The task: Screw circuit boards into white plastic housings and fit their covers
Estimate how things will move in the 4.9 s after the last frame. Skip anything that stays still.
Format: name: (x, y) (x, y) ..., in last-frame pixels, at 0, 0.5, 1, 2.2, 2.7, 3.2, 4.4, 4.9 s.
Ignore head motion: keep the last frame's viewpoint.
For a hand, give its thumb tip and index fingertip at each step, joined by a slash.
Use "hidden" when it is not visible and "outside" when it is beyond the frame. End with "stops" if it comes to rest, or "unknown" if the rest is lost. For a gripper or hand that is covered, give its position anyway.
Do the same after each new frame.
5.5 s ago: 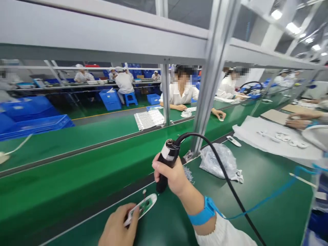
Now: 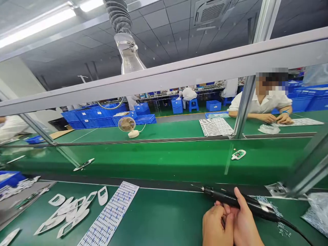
black corded electric screwdriver: hidden (242, 206) (240, 204) hidden (235, 197) (233, 193) (325, 185) (325, 185)
white plastic housing with green circuit board: (84, 165) (84, 165) (84, 165) (84, 165) (84, 165) (84, 165) (84, 165) (130, 167)
left hand: (228, 217)/(231, 219) (231, 222)/(234, 224) (231, 221)/(234, 216) (232, 218)/(237, 219) (227, 209)/(231, 220) (230, 207)/(231, 216) (232, 208)/(231, 211) (147, 158)/(145, 156)

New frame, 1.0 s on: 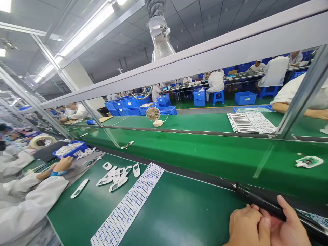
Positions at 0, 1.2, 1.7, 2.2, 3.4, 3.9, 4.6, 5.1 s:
black corded electric screwdriver: (279, 210) hidden (275, 200) (271, 195) outside outside outside outside
white plastic housing with green circuit board: (128, 145) (128, 145) (128, 145) (128, 145) (128, 145) (159, 148) (270, 192) (274, 209)
left hand: (265, 223)/(268, 219) (267, 220)/(274, 224) (261, 209)/(265, 222) (265, 209)/(265, 218) (269, 210)/(265, 213) (172, 144)/(169, 142) (223, 175)/(218, 169) (257, 216)/(252, 203)

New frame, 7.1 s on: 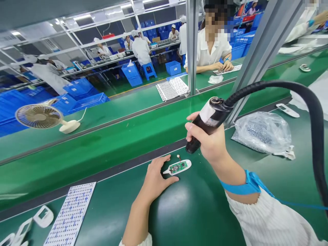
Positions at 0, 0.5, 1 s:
black corded electric screwdriver: (206, 124) (211, 118) (214, 118)
white plastic housing with green circuit board: (178, 167) (170, 145) (175, 118)
left hand: (177, 177)/(171, 156) (164, 151)/(159, 142) (172, 143)/(170, 140)
right hand: (186, 124)/(189, 121) (198, 112)/(201, 116) (201, 111)/(202, 116)

